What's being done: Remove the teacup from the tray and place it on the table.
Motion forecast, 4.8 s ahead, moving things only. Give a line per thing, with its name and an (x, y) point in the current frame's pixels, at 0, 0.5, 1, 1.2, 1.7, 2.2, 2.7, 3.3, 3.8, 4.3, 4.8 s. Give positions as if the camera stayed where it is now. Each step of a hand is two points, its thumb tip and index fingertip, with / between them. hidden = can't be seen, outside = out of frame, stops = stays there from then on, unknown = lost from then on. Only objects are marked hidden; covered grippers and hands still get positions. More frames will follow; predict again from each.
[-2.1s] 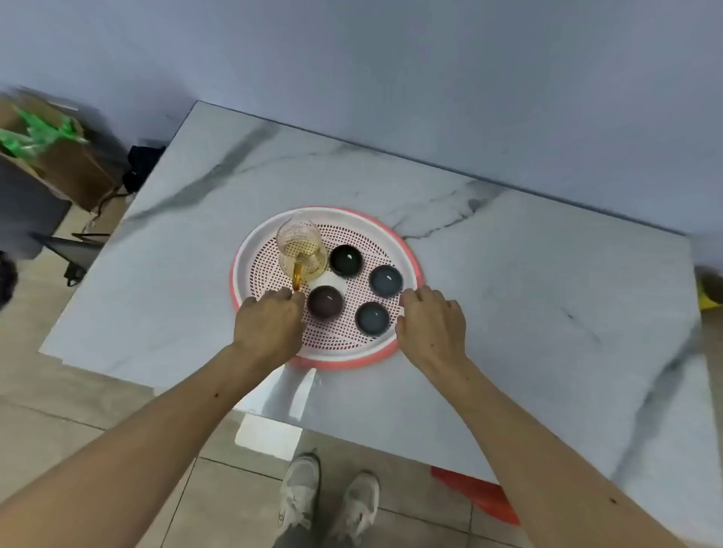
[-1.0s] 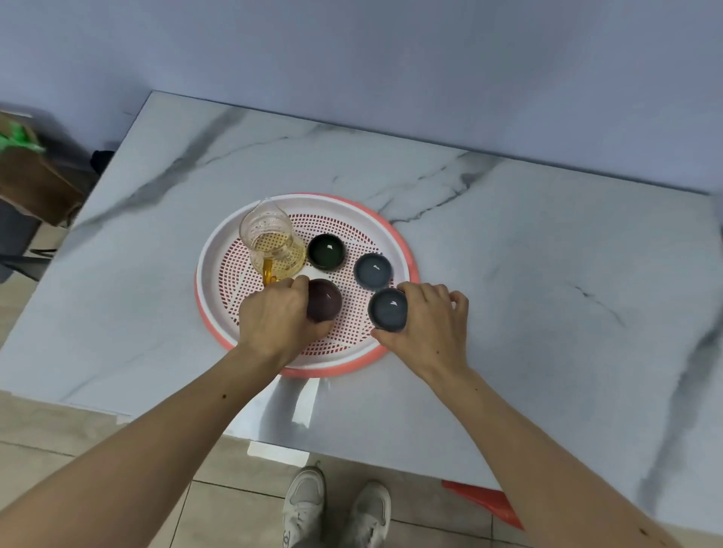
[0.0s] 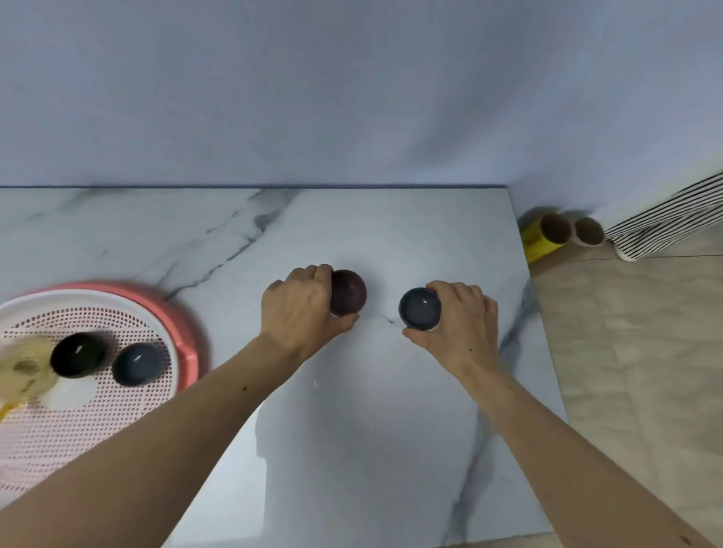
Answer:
reddish-brown teacup: (345, 293) (382, 301) stops
blue-gray teacup: (420, 308) (442, 301) stops
blue-gray teacup: (139, 364) (139, 364) (139, 364) (139, 364) (139, 364) (139, 364) (139, 364) (142, 363) (157, 358) (287, 321) (425, 330)
dark green teacup: (79, 355) (79, 355) (79, 355) (79, 355) (79, 355) (79, 355) (79, 355) (86, 353) (81, 361) (208, 316) (346, 324)
left hand: (353, 309)/(325, 279) (391, 317)/(365, 291) (389, 318)/(363, 289) (379, 319)/(356, 286) (236, 346)/(212, 330) (12, 419)/outside (72, 400)/(39, 374) (101, 359)/(56, 336) (93, 380)/(51, 348) (214, 342)/(180, 300) (351, 344)/(327, 309)
right hand: (404, 331)/(427, 289) (431, 321)/(446, 286) (432, 326)/(455, 280) (436, 330)/(450, 284) (341, 327)/(331, 293) (157, 373)/(146, 338) (124, 398)/(124, 344) (142, 388)/(149, 344) (148, 384)/(165, 337) (273, 353)/(295, 302) (414, 355)/(434, 313)

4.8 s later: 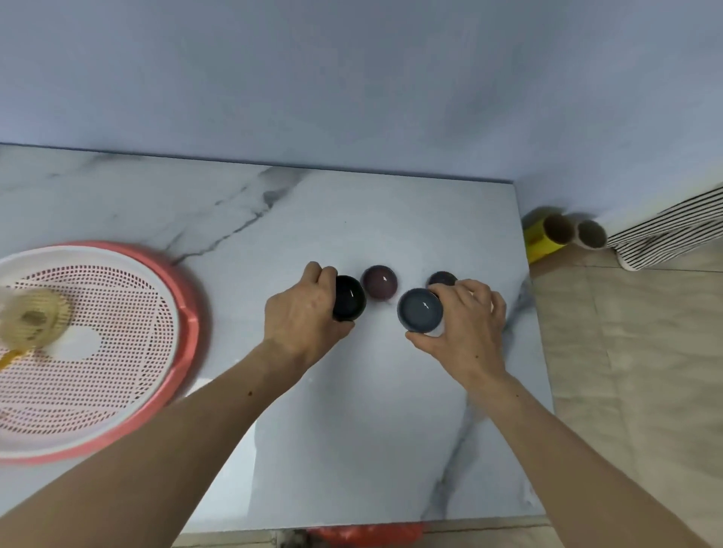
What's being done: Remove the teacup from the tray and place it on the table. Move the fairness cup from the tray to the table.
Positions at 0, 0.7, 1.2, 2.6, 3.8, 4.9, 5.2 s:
blue-gray teacup: (420, 311) (441, 349) stops
dark green teacup: (343, 298) (373, 344) stops
glass pitcher with amber handle: (27, 318) (27, 318) (27, 318) (27, 318) (49, 312) (355, 281) (438, 265)
left hand: (347, 317)/(326, 283) (379, 361)/(358, 334) (370, 363)/(356, 327) outside outside (266, 311)/(262, 292) (344, 286)/(339, 269)
right hand: (407, 334)/(430, 294) (430, 370)/(448, 336) (429, 374)/(455, 328) (27, 349)/(30, 332) outside (366, 326)/(359, 339) (464, 302)/(457, 317)

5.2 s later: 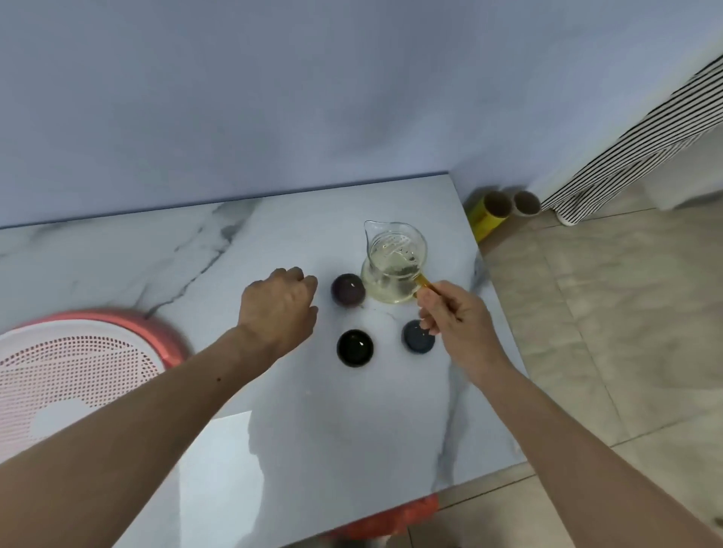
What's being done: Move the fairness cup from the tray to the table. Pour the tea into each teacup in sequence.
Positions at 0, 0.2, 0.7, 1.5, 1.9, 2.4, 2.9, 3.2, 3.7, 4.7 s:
glass pitcher with amber handle: (394, 262) (423, 253) (440, 250) (446, 226) (454, 232) (452, 250) (450, 258) (453, 250) (450, 232) (450, 228)
left hand: (315, 301)/(307, 286) (349, 288)/(342, 278) (395, 286)/(384, 273) (413, 304)/(401, 259) (418, 311)/(400, 265) (412, 301)/(402, 268) (419, 301)/(402, 268) stops
right hand: (421, 291)/(418, 305) (457, 275)/(450, 285) (482, 263)/(479, 273) (485, 232)/(487, 247) (486, 240)/(492, 252) (477, 265)/(480, 264) (470, 275)/(476, 270) (467, 270)/(469, 262) (454, 256)/(461, 243) (453, 253)/(464, 242)

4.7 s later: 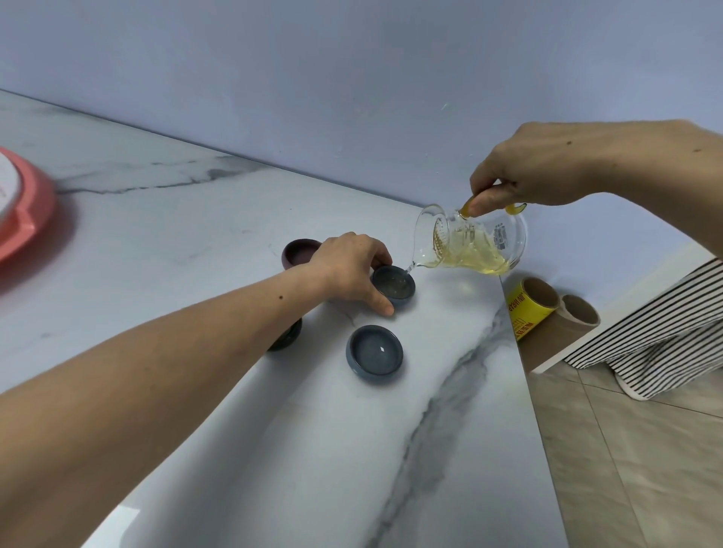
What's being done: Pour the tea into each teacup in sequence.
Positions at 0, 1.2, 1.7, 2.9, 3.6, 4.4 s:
glass pitcher with amber handle: (470, 241) (387, 207) (365, 215) (353, 206) (351, 199) (368, 205)
left hand: (397, 313)/(389, 266) (307, 281)/(295, 229) (309, 280)/(303, 241) (309, 282)/(303, 240) (308, 282)/(303, 241) (304, 275)/(292, 230)
right hand: (463, 210)/(483, 209) (403, 163)/(424, 184) (361, 183)/(383, 187) (342, 185)/(376, 170) (341, 179)/(371, 159) (380, 169)/(398, 181)

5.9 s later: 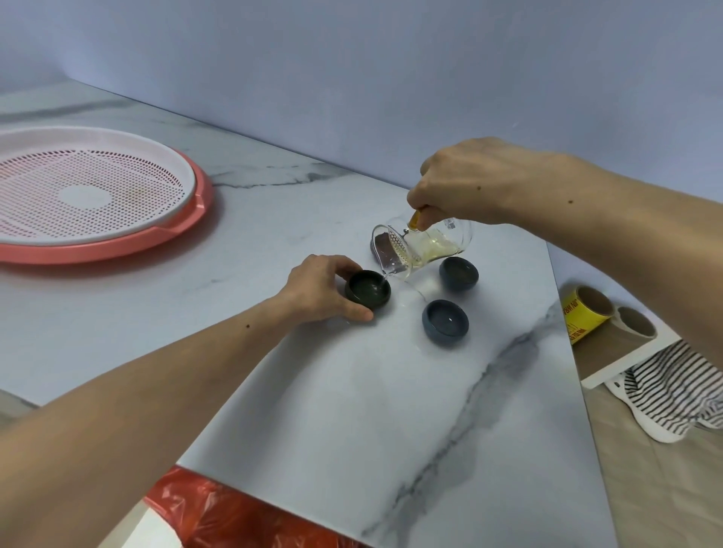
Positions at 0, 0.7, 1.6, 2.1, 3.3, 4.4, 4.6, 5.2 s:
glass pitcher with amber handle: (423, 243) (415, 231) (426, 243) (497, 248) (510, 279) (491, 274) stops
left hand: (375, 315)/(364, 275) (373, 315)/(363, 273) (375, 316)/(362, 272) (392, 309)/(380, 257) (457, 347)/(439, 302) stops
right hand: (416, 224)/(436, 206) (407, 212)/(422, 194) (425, 222)/(456, 214) (504, 221)/(527, 224) (503, 260)/(513, 239) (498, 249)/(500, 229) (498, 247)/(501, 228) (507, 244)/(510, 228)

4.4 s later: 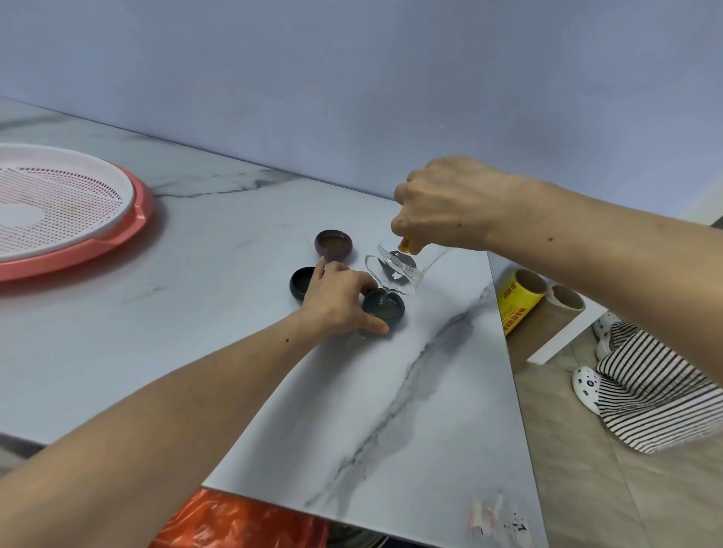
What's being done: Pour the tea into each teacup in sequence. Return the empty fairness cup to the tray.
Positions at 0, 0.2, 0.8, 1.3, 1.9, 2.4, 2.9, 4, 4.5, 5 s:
glass pitcher with amber handle: (409, 258) (408, 258) (412, 257) (433, 268) (449, 267) (399, 209) (259, 82) outside outside (1, 157)
left hand: (391, 329)/(377, 289) (391, 329)/(377, 289) (392, 329)/(377, 288) (390, 328)/(377, 288) (379, 312)/(364, 267) (374, 247)/(351, 203) (222, 139)/(223, 123) outside outside outside
right hand: (411, 235)/(414, 217) (410, 233)/(414, 216) (418, 230)/(422, 216) (428, 253)/(446, 240) (463, 238)/(482, 256) (431, 179)/(440, 212) (292, 69)/(298, 100) outside outside outside

